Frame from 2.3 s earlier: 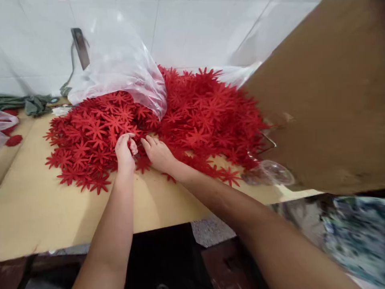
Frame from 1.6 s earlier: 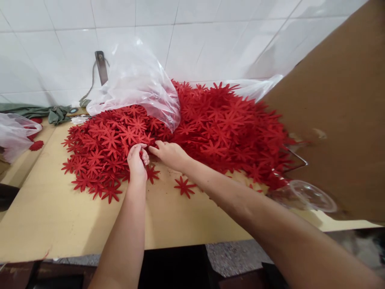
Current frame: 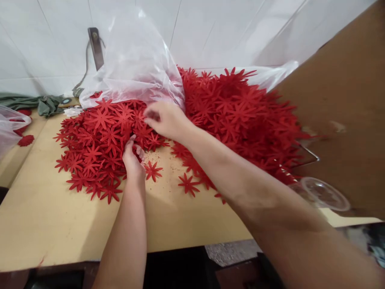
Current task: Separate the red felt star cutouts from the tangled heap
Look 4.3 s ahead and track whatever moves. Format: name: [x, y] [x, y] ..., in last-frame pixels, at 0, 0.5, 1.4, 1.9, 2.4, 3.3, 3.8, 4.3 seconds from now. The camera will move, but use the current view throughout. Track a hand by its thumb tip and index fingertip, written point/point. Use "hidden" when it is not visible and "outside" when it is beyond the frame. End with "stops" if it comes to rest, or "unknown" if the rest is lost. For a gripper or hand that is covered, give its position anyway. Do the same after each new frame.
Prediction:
clump of red felt stars: hidden [152, 140] [104, 98] hidden hidden hidden hidden hidden
clump of red felt stars: hidden hidden hidden [159, 143] [155, 141] [159, 150] [112, 101] [108, 112]
right hand: [146, 122]/[142, 117] [147, 149]/[153, 135] [100, 104]/[99, 91] [155, 151]/[162, 132] [153, 151]/[158, 128] [155, 149]/[156, 143] [105, 98]/[110, 96] [162, 135]/[161, 131]

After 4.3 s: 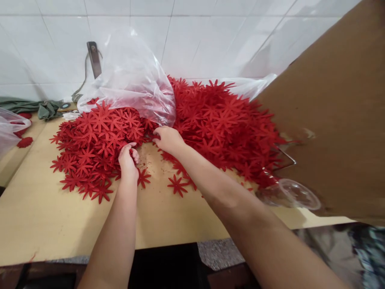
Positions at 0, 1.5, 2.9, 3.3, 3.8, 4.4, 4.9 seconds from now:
small bunch of red felt stars: [132, 153] [137, 154] [131, 153] [140, 151] [147, 153] [149, 154] [152, 158]
clear plastic cup: [291, 194] [291, 194] [291, 194] [291, 194] [291, 194] [288, 191] [282, 193]
left hand: [131, 145]/[134, 145] [135, 148]/[138, 147] [127, 144]/[134, 144] [138, 142]/[141, 141] [147, 142]/[147, 142] [148, 143]/[151, 144] [149, 148]/[153, 149]
right hand: [154, 139]/[154, 135] [167, 148]/[166, 148] [146, 159]/[142, 159] [157, 153]/[155, 150] [178, 149]/[172, 149] [293, 191]/[295, 196] [280, 193]/[291, 200]

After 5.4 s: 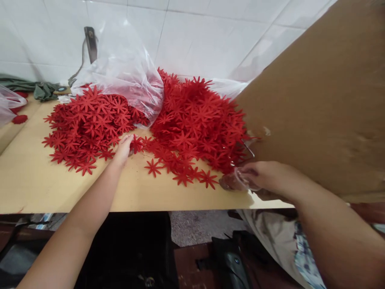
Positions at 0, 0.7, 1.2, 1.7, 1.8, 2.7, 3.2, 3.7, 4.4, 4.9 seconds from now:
small bunch of red felt stars: [136, 145] [145, 141] [148, 139] [151, 135] [151, 135] [144, 140] [148, 143] [149, 139] [150, 143] [153, 141]
clear plastic cup: [237, 180] [247, 180] stops
red felt star: hidden hidden hidden hidden hidden hidden hidden [157, 132] [174, 129] hidden
left hand: [134, 135]/[138, 137] [135, 132]/[147, 133] [147, 139]/[149, 134] [151, 135]/[152, 132] [152, 134]/[153, 133] [150, 138]/[147, 136] [149, 146]/[149, 139] [155, 140]/[153, 138] [152, 138]/[148, 141] [155, 141]/[151, 138]
right hand: [239, 172]/[243, 175] [142, 144]/[145, 133] [149, 140]/[150, 139] [153, 133]/[150, 133] [154, 131]/[152, 137] [158, 129]/[160, 140] [156, 132]/[156, 133] [154, 132]/[154, 137] [172, 123]/[169, 133] [158, 128]/[159, 133]

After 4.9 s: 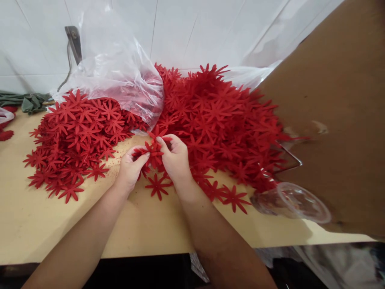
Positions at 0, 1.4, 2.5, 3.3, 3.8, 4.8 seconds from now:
small bunch of red felt stars: [150, 155] [148, 155] [146, 154] [142, 161] [143, 156] [140, 150]
red felt star: hidden [175, 134] [190, 129] hidden hidden hidden
left hand: [153, 154]/[148, 150] [151, 153]/[146, 151] [154, 155]/[149, 154] [146, 146]/[151, 145] [149, 155]/[146, 145] [145, 147]/[141, 147]
right hand: [156, 137]/[158, 143] [177, 133]/[178, 130] [188, 129]/[189, 121] [170, 131]/[169, 137] [177, 134]/[183, 123] [144, 148]/[144, 148]

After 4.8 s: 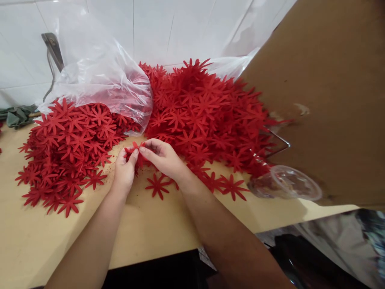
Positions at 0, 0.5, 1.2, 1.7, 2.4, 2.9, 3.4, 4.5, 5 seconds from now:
red felt star: hidden hidden [146, 148] [145, 150] [171, 134] [168, 131] [165, 127] hidden hidden
left hand: [141, 150]/[137, 151] [135, 146]/[140, 149] [140, 153]/[135, 152] [139, 152]/[135, 151] [140, 151]/[133, 153] [139, 150]/[133, 152] [141, 152]/[136, 149] [124, 146]/[135, 145] [123, 147]/[129, 144]
right hand: [140, 152]/[140, 151] [147, 142]/[148, 151] [139, 151]/[140, 149] [136, 154]/[139, 151] [166, 131]/[164, 137] [167, 133]/[166, 138] [160, 139]/[165, 123] [136, 159]/[139, 141] [146, 145]/[148, 149]

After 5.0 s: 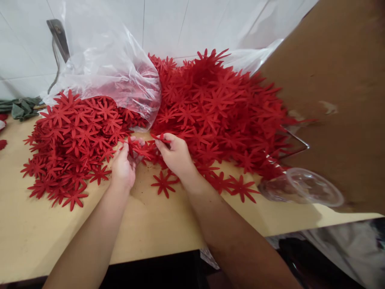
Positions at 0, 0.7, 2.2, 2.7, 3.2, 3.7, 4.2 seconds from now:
small bunch of red felt stars: [138, 150] [141, 149] [129, 148] [143, 147] [145, 149] [150, 148] [143, 147]
red felt star: hidden hidden [155, 139] [152, 140] [185, 125] hidden hidden
left hand: [128, 143]/[134, 139] [150, 146]/[146, 146] [134, 141]/[134, 142] [155, 149]/[150, 144] [150, 149]/[144, 149] [156, 147]/[147, 149] [154, 145]/[149, 144]
right hand: [153, 140]/[154, 145] [151, 140]/[155, 155] [155, 141]/[153, 141] [152, 142]/[151, 143] [178, 122]/[180, 130] [179, 133]/[181, 117] [156, 137]/[159, 145]

